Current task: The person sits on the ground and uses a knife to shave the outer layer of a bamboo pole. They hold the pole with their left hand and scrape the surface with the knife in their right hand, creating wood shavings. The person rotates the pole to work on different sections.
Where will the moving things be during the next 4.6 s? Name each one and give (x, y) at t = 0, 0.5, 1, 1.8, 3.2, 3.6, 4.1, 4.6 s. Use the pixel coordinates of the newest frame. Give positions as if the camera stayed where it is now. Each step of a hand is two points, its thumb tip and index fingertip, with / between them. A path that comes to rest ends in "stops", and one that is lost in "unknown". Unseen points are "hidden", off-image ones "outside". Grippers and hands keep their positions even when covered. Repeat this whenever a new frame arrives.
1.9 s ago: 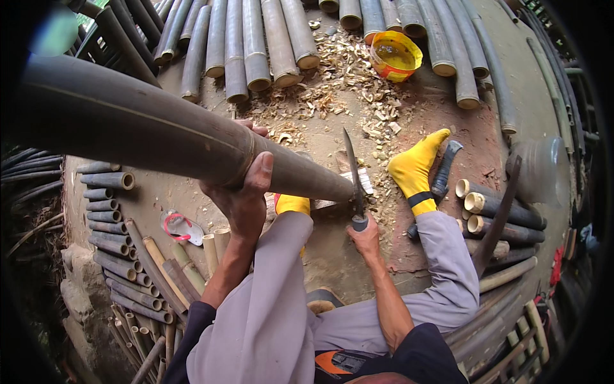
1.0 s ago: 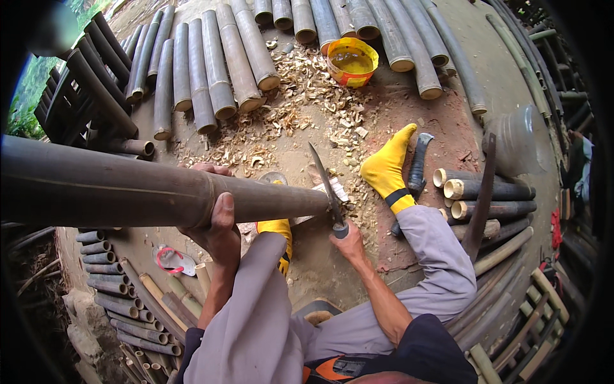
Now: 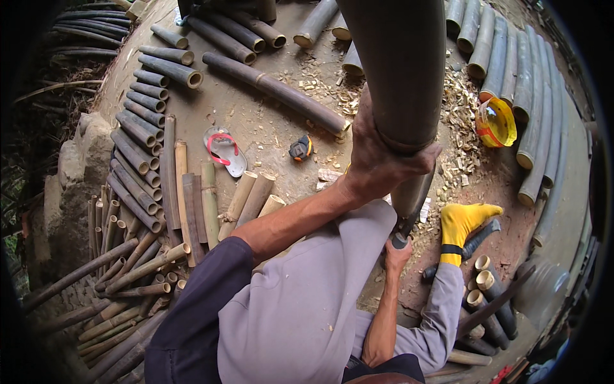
dark bamboo pole: (405, 110) (342, 85) (349, 121) (358, 113) (341, 107) (342, 115) (339, 121) (330, 113)
long knife with gray handle: (411, 219) (410, 211) (423, 197) (402, 197) (414, 194) (405, 196) (409, 193) (420, 191)
left hand: (436, 153)/(401, 87) (376, 111)/(357, 83) (362, 103)/(346, 69) (361, 97)/(361, 58) (336, 82)/(344, 56) (340, 106)/(338, 62) (323, 118)/(335, 64) (315, 83)/(319, 54)
right hand: (388, 238)/(398, 237) (385, 245)/(399, 238) (392, 237)/(411, 234) (378, 236)/(392, 234) (390, 236)/(404, 235) (387, 241)/(398, 237) (391, 237)/(402, 234) (393, 240)/(408, 235)

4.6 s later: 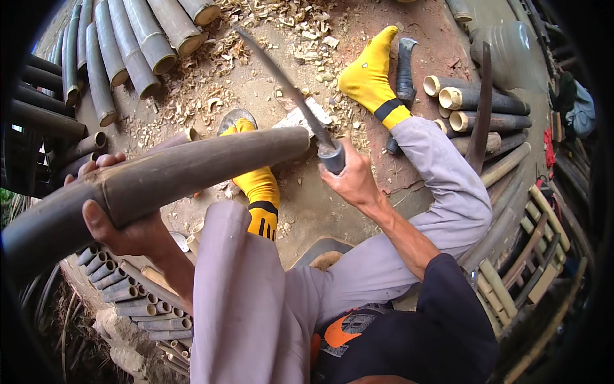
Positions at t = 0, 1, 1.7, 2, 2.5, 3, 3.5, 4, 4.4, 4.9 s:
dark bamboo pole: (129, 189) (134, 197) (132, 190) (132, 189) (128, 200) (122, 189) (125, 206) (130, 211) (130, 182) (134, 214)
long knife with gray handle: (298, 101) (339, 84) (293, 111) (293, 111) (291, 115) (287, 121) (293, 111) (294, 106) (294, 114) (292, 112)
left hand: (87, 213)/(80, 168) (108, 241)/(78, 171) (94, 229)/(72, 175) (97, 234)/(71, 172) (101, 264)/(61, 185) (72, 220)/(65, 168) (88, 245)/(64, 189) (103, 270)/(64, 195) (78, 225)/(67, 165) (93, 273)/(61, 209)
right hand: (325, 165)/(332, 147) (324, 159)/(333, 145) (323, 166)/(330, 151) (324, 162)/(330, 148) (326, 157)/(328, 142) (324, 167)/(324, 149) (320, 153)/(326, 135) (321, 161)/(326, 143) (322, 157)/(326, 143) (319, 163)/(323, 147)

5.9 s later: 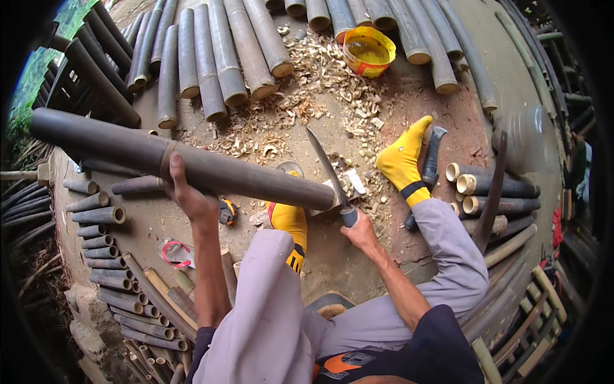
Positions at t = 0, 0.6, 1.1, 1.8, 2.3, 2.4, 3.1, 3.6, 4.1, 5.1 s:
dark bamboo pole: (178, 163) (85, 188) (103, 159) (188, 169) (203, 185) (204, 184) (200, 185) (215, 193) (243, 198) (250, 195)
long knife with gray handle: (332, 178) (336, 177) (338, 174) (333, 177) (339, 169) (354, 163) (331, 183) (327, 179) (318, 176) (316, 179)
left hand: (176, 158)/(176, 144) (103, 198)/(97, 171) (63, 139)/(73, 132) (199, 176)/(188, 137) (181, 187)/(169, 143) (183, 185)/(170, 144) (205, 203)/(187, 144) (231, 196)/(198, 148) (273, 209)/(229, 145) (281, 199)/(235, 133)
right hand: (343, 226)/(346, 214) (346, 224)/(351, 213) (346, 224)/(352, 215) (344, 225)/(350, 211) (345, 227)/(359, 212) (347, 225)/(365, 210) (341, 229)/(347, 214) (336, 224)/(345, 212) (331, 219)/(341, 205) (324, 221)/(338, 204)

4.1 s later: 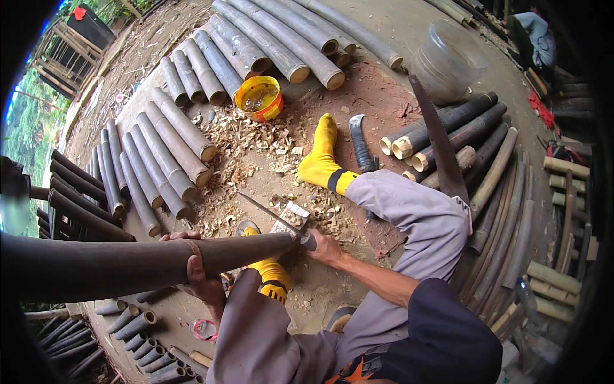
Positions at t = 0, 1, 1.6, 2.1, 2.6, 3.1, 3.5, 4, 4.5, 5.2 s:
left hand: (195, 261)/(166, 235) (196, 253)/(167, 226) (194, 258)/(165, 230) (196, 259)/(167, 230) (196, 259)/(165, 231) (193, 254)/(164, 226) (195, 255)/(165, 226) (193, 260)/(163, 230) (195, 270)/(165, 239) (191, 278)/(161, 244)

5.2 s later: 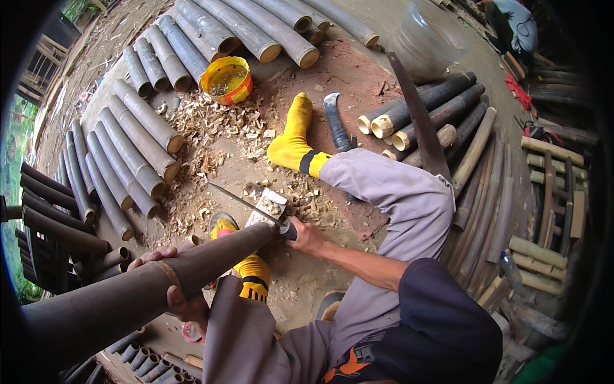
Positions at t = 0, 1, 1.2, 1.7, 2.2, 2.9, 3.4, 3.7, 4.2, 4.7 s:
left hand: (171, 292)/(134, 255) (165, 300)/(134, 264) (165, 297)/(134, 261) (168, 295)/(133, 258) (169, 296)/(133, 259) (166, 297)/(133, 262) (165, 300)/(132, 263) stops

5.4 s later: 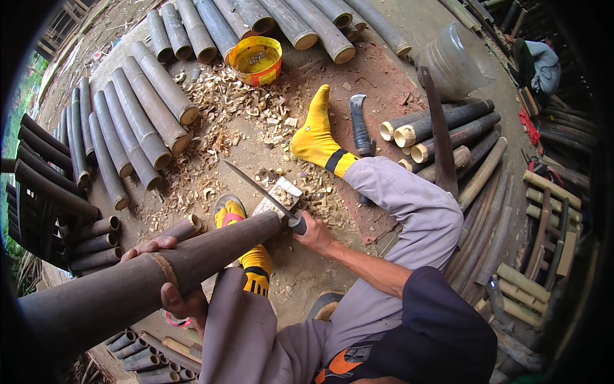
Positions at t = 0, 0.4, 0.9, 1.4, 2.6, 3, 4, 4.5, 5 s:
dark bamboo pole: (157, 276) (158, 275) (158, 275) (158, 277) (157, 279) (157, 279) (158, 279) (154, 274) (157, 264)
left hand: (163, 289)/(129, 245) (163, 289)/(130, 243) (163, 288)/(129, 244) (163, 288)/(129, 247) (160, 289)/(128, 248) (162, 290)/(129, 248) (162, 289)/(129, 247) (134, 287)/(116, 252) (137, 279)/(118, 242)

